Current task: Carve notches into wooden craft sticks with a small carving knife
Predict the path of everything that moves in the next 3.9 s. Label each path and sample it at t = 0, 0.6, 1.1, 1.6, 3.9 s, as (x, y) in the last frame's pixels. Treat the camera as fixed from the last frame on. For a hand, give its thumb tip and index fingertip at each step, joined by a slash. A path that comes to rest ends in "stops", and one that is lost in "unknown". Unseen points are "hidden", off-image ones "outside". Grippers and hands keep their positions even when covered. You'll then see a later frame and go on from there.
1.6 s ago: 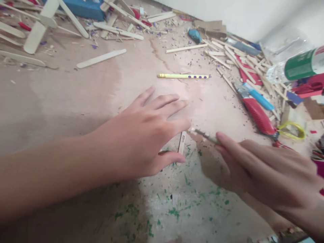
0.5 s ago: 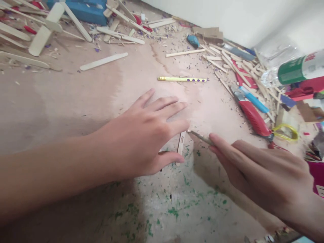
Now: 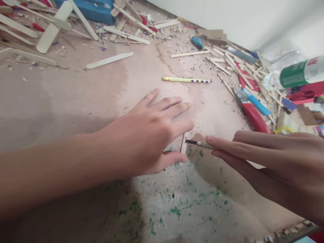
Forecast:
small carving knife: (208, 146) (201, 143) (206, 142) (207, 142) hidden
left hand: (185, 152)/(184, 132) (182, 154)/(185, 133) (185, 153)/(185, 132) (185, 153)/(186, 131) (183, 154)/(179, 139)
right hand: (215, 161)/(207, 138) (228, 152)/(216, 157) (232, 148)/(203, 137) (223, 147)/(203, 138) unknown

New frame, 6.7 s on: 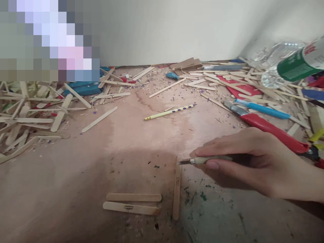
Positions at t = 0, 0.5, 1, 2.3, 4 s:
notched wooden craft stick: (177, 186) (177, 186) (177, 182) (167, 160) (171, 162)
right hand: (201, 165)/(190, 169) (202, 164)/(191, 167) (204, 165)/(190, 164) (203, 162)/(190, 159) unknown

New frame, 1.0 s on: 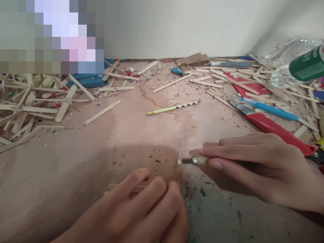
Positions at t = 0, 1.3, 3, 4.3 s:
small carving knife: (204, 161) (200, 155) hidden (200, 162)
notched wooden craft stick: (179, 177) (169, 155) (174, 158) (186, 161)
left hand: (177, 197)/(175, 201) (157, 162)/(161, 166) (158, 157)/(161, 161) (185, 233)/(194, 173)

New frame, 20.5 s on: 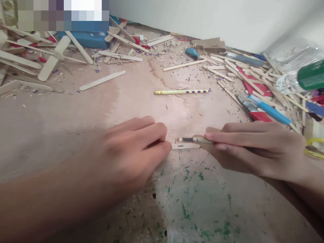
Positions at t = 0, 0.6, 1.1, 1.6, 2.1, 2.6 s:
small carving knife: (204, 140) (217, 126) (210, 140) (208, 142) (217, 137) (226, 132)
notched wooden craft stick: (180, 146) (179, 139) (178, 146) (180, 141) (184, 122) (184, 153)
left hand: (167, 150)/(158, 159) (159, 138)/(169, 143) (169, 158)/(174, 167) (172, 148)/(170, 151) (173, 158)/(170, 155) (173, 143)/(171, 159)
right hand: (216, 145)/(199, 140) (222, 127)/(213, 130) (220, 141)/(206, 140) (219, 143)/(203, 139) unknown

